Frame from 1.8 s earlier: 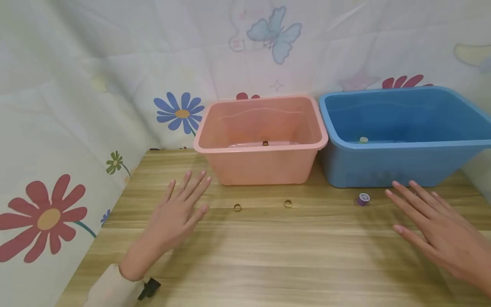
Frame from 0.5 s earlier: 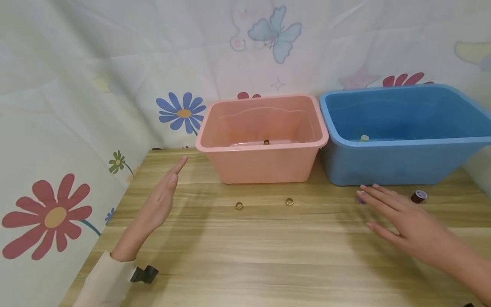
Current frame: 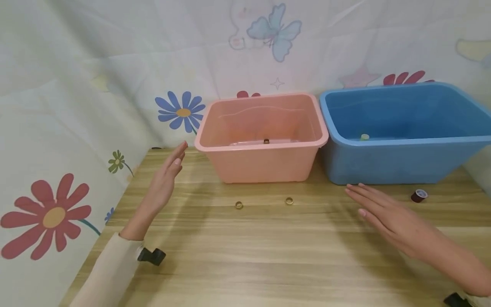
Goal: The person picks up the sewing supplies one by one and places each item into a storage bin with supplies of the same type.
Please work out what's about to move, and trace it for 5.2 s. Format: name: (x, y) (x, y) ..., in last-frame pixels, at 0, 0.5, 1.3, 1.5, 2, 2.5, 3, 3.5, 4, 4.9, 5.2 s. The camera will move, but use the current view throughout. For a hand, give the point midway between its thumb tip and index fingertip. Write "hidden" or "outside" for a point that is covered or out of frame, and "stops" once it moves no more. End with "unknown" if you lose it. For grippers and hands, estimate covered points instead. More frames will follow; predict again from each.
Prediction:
gold metal thimble ring: (289, 201) (289, 201) (289, 201) (289, 201) (289, 201) (289, 201) (289, 202) (289, 201) (292, 191) (294, 181) (294, 179)
left hand: (180, 151) (190, 136) (196, 131) stops
right hand: (343, 201) (327, 198) (306, 201) (302, 201) (291, 199) (286, 196) (284, 200) (283, 199) (286, 192) (290, 183) (289, 182)

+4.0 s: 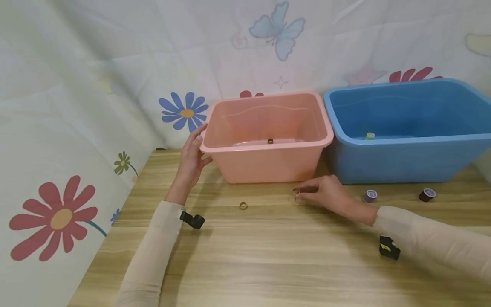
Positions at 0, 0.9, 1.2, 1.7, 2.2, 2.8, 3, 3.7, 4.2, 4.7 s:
gold metal thimble ring: (296, 191) (299, 181) (298, 179) (299, 171) (298, 158) (298, 139) (298, 132) (288, 116) (281, 94) (274, 87)
right hand: (290, 192) (294, 183) (294, 182) (294, 174) (293, 163) (294, 142) (293, 136) (283, 119) (277, 97) (270, 93)

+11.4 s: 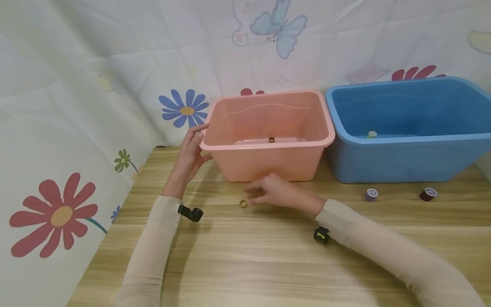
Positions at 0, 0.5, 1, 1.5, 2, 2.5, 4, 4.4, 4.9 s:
gold metal thimble ring: (243, 204) (243, 204) (242, 203) (241, 203) (243, 196) (252, 185) (260, 173) (263, 166) (268, 158)
right hand: (242, 196) (238, 199) (238, 202) (237, 200) (239, 196) (246, 187) (255, 176) (259, 169) (262, 162)

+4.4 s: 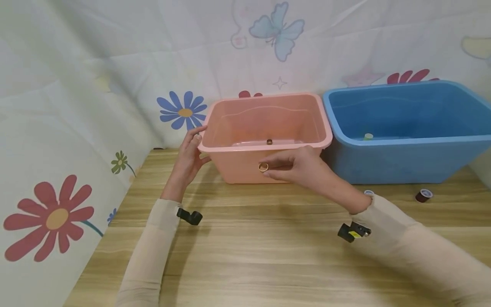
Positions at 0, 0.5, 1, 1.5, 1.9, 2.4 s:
gold metal thimble ring: (263, 167) (268, 159) (270, 149) (269, 138) (264, 128) (258, 107)
right hand: (258, 171) (261, 164) (263, 153) (264, 143) (261, 132) (254, 112)

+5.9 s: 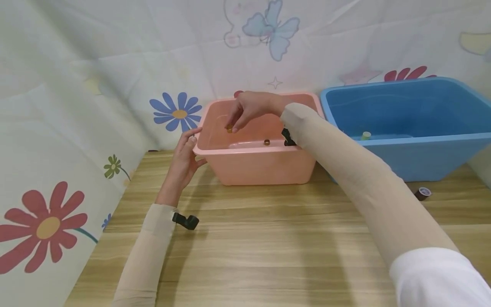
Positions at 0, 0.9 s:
right hand: (225, 130) (227, 113)

